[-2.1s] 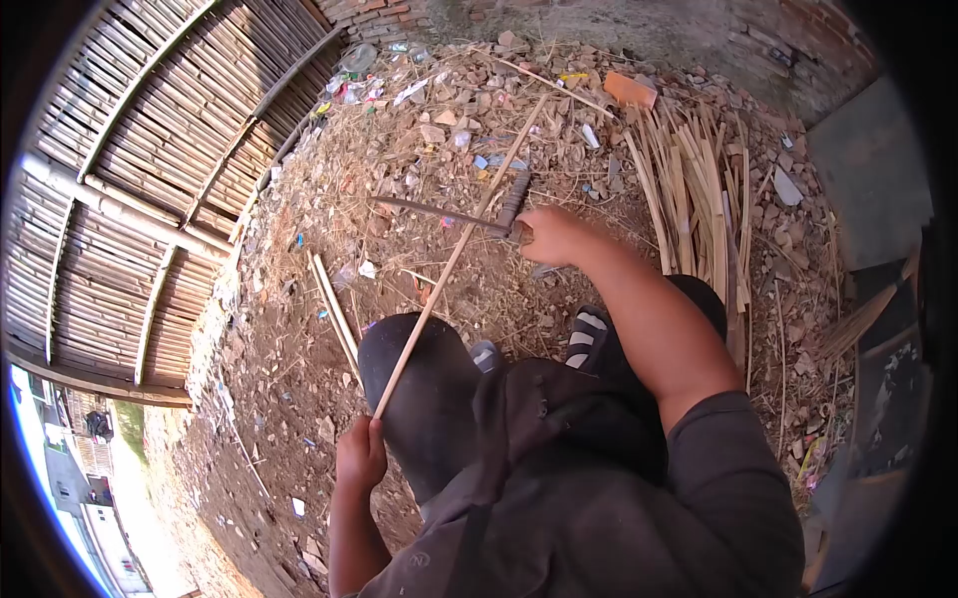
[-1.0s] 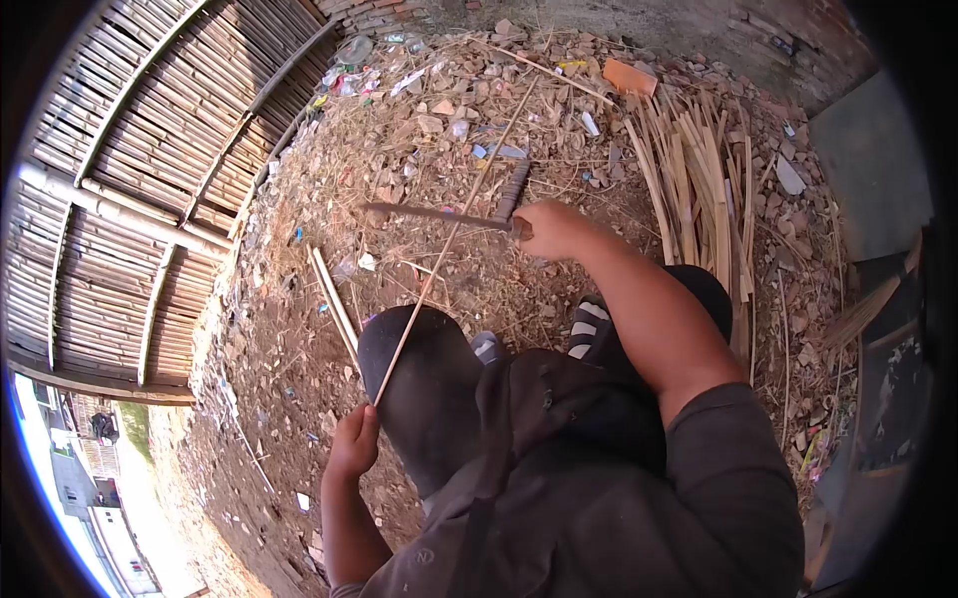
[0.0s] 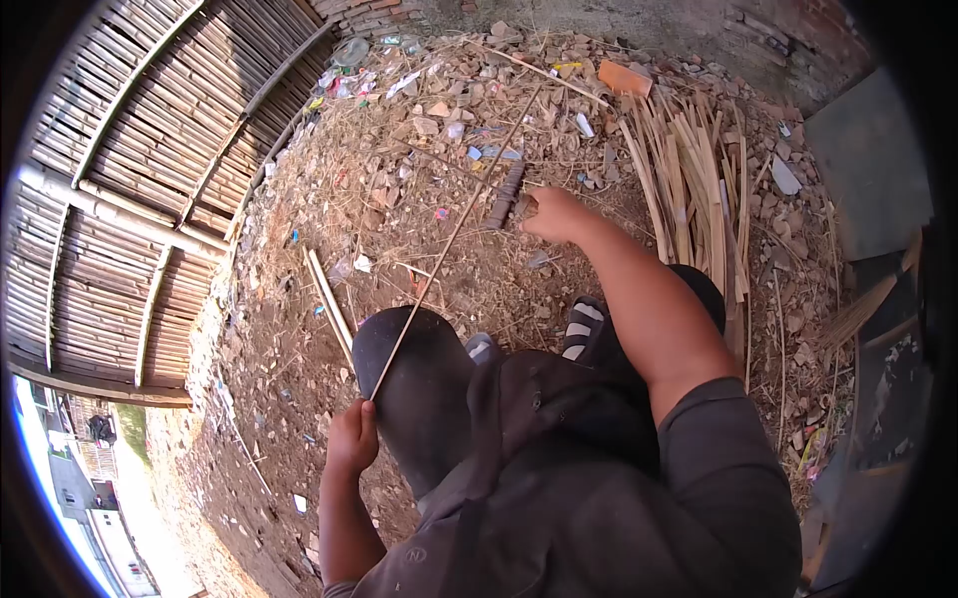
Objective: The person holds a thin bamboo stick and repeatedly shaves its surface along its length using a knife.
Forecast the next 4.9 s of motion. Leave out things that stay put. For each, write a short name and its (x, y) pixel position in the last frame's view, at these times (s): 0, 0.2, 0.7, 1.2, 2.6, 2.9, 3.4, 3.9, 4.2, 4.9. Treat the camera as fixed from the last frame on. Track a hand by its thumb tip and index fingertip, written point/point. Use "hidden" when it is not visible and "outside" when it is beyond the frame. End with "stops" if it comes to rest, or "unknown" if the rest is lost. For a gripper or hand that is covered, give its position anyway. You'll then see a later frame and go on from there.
thin bamboo stick: (452, 239) (457, 238) (464, 232) (466, 229) (445, 253) (444, 261) (453, 240) (446, 239) (448, 244) (443, 277)
long-bladed knife: (467, 173) (431, 262) (434, 260) (441, 237) (436, 260) (456, 182) (456, 198) (438, 237) (436, 237) (438, 247)
left hand: (369, 402)/(368, 417) (375, 403)/(371, 418) (376, 402)/(373, 416) (377, 400)/(372, 416) (375, 399)/(372, 415) (373, 397)/(368, 413) (377, 403)/(367, 411) (379, 418)/(374, 423) (378, 416)/(377, 430) (377, 410)/(367, 424)
right hand: (525, 234)/(526, 219) (518, 267)/(511, 252) (523, 254)/(521, 242) (522, 251)/(525, 233) (519, 263)/(519, 244) (530, 236)/(531, 216) (527, 237)/(531, 222) (520, 258)/(521, 242) (516, 258)/(520, 246) (515, 274)/(512, 251)

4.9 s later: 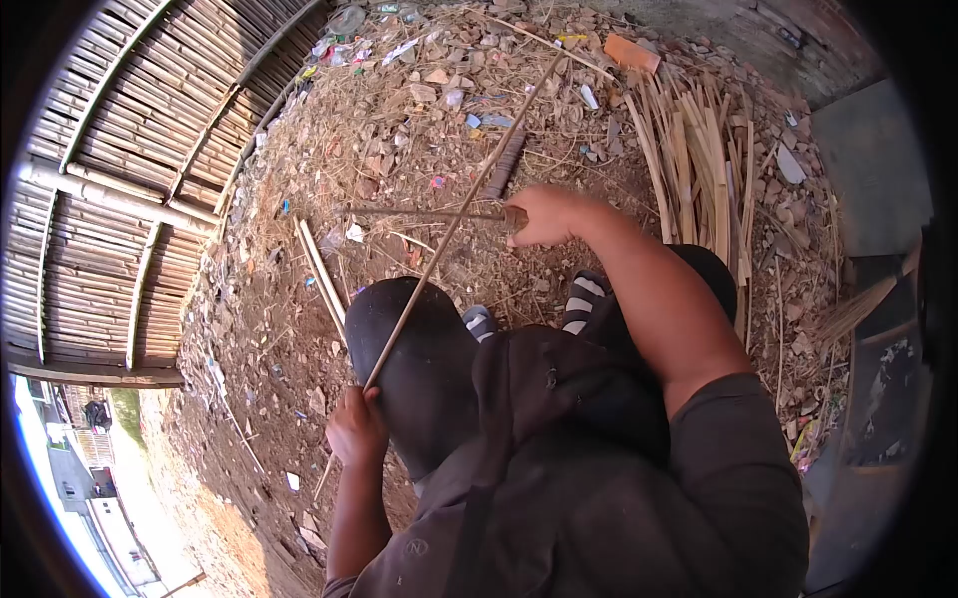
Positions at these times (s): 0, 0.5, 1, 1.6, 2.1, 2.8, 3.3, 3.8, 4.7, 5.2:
thin bamboo stick: (442, 247) (432, 262) (440, 262) (435, 252) (436, 250) (436, 257) (429, 254) (434, 230) (441, 209) (442, 207)
long-bladed knife: (437, 214) (477, 157) (481, 156) (449, 183) (439, 204) (476, 159) (502, 139) (459, 143) (438, 176) (430, 198)
left hand: (370, 388)/(361, 403) (368, 386)/(358, 402) (368, 387)/(357, 403) (371, 386)/(361, 402) (370, 384)/(361, 401) (366, 375)/(361, 391) stops
right hand: (520, 244)/(516, 220) (530, 204)/(531, 186) (533, 212)/(538, 198) (529, 222)/(525, 203) (521, 235)/(520, 213) (531, 207)/(533, 192) (539, 194)/(547, 180) (518, 203)/(521, 187) (508, 229)/(508, 207) (505, 237)/(510, 218)

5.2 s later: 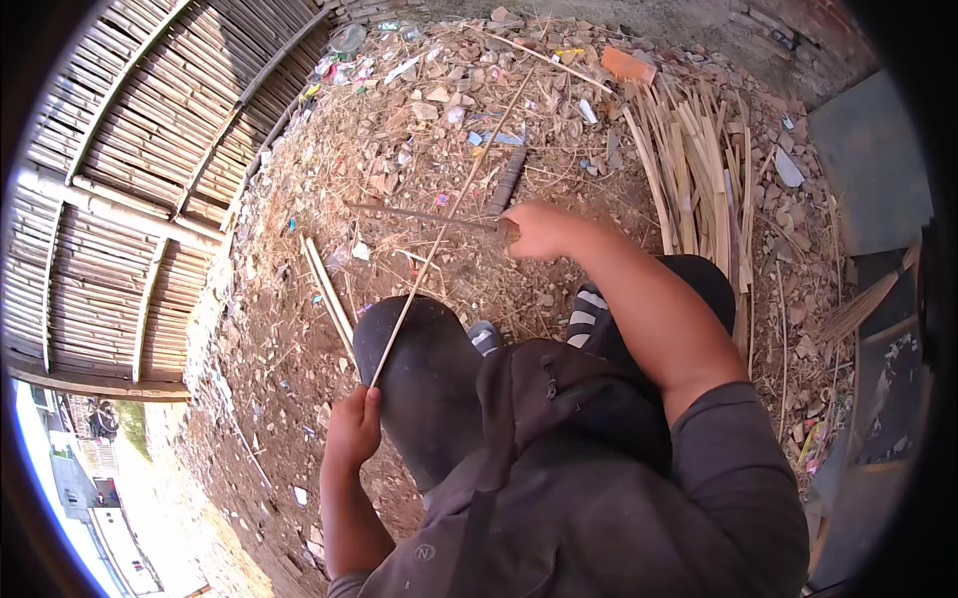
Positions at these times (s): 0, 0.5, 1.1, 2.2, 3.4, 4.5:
long-bladed knife: (434, 217) (431, 230) (429, 252) (460, 179) (448, 193) (433, 227)
right hand: (508, 254)/(513, 235) (510, 257)/(510, 238) (511, 264)/(512, 240) (522, 234)/(524, 218) (517, 237)/(517, 219) (518, 252)/(513, 230)

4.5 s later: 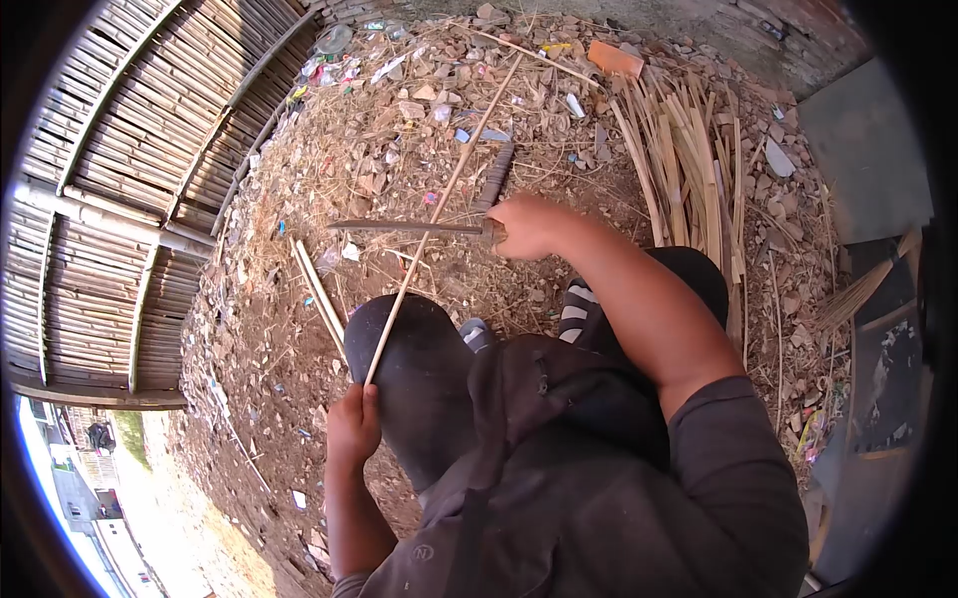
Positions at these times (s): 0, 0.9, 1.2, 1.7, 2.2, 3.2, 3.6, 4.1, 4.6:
thin bamboo stick: (437, 212) (439, 211) (419, 274) (421, 272) (416, 268) (421, 268) stops
long-bladed knife: (419, 226) (415, 210) (431, 194) (445, 177) (417, 214) (427, 194) (430, 198) (422, 219) (434, 197)
right hand: (505, 248)/(500, 226) (495, 249)/(496, 227) (503, 237)/(501, 216) (505, 232)/(510, 203) (497, 245)/(494, 228) (498, 238)/(500, 217) (498, 240)/(502, 220) (501, 248)/(501, 233) (503, 238)/(504, 219)

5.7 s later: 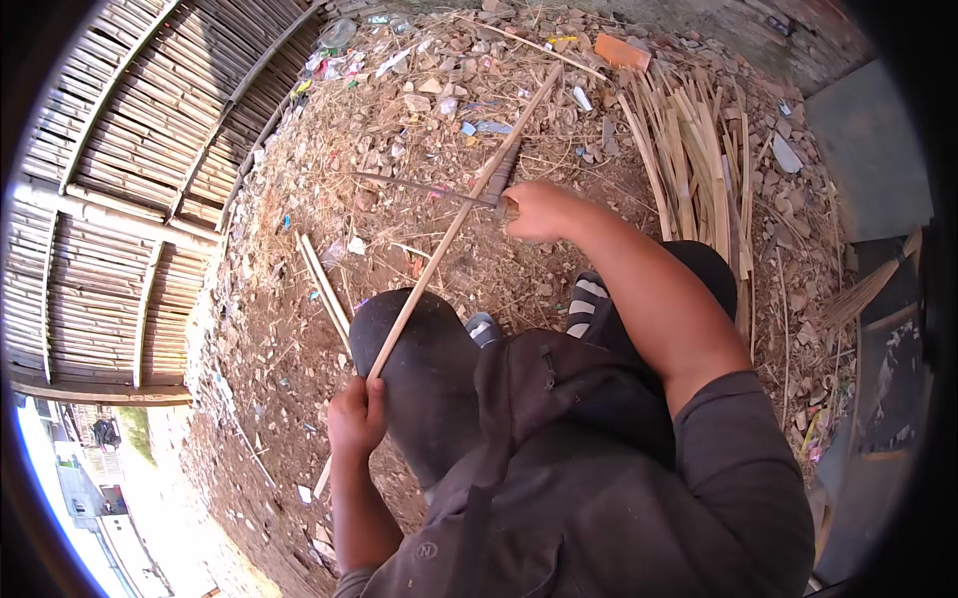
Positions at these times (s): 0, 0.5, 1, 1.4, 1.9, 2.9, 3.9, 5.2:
thin bamboo stick: (439, 256) (435, 262) (436, 259) (434, 267) (433, 269) (442, 265) (431, 279) (443, 252)

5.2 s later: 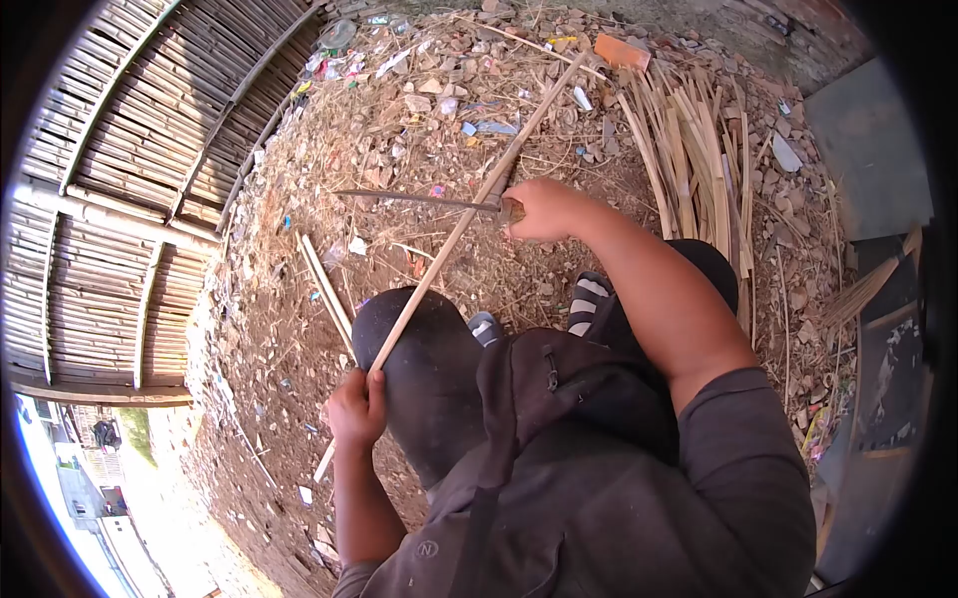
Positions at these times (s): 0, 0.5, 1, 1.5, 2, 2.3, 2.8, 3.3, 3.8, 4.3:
thin bamboo stick: (445, 251) (440, 263) (432, 274) (433, 261) (432, 260) (437, 239) (432, 238) (437, 237) (433, 240) (429, 242)
long-bladed knife: (431, 199) (449, 179) (444, 188) (431, 211) (433, 211) (412, 248) (413, 252) (416, 246) (415, 249) (428, 203)
right hand: (516, 230)/(511, 211) (520, 223)/(521, 205) (514, 234)/(518, 214) (506, 240)/(503, 221) (507, 240)/(506, 220) (501, 259)/(499, 241) (506, 260)/(501, 242) (506, 257)/(501, 235) (504, 259)/(498, 245) (504, 241)/(504, 220)

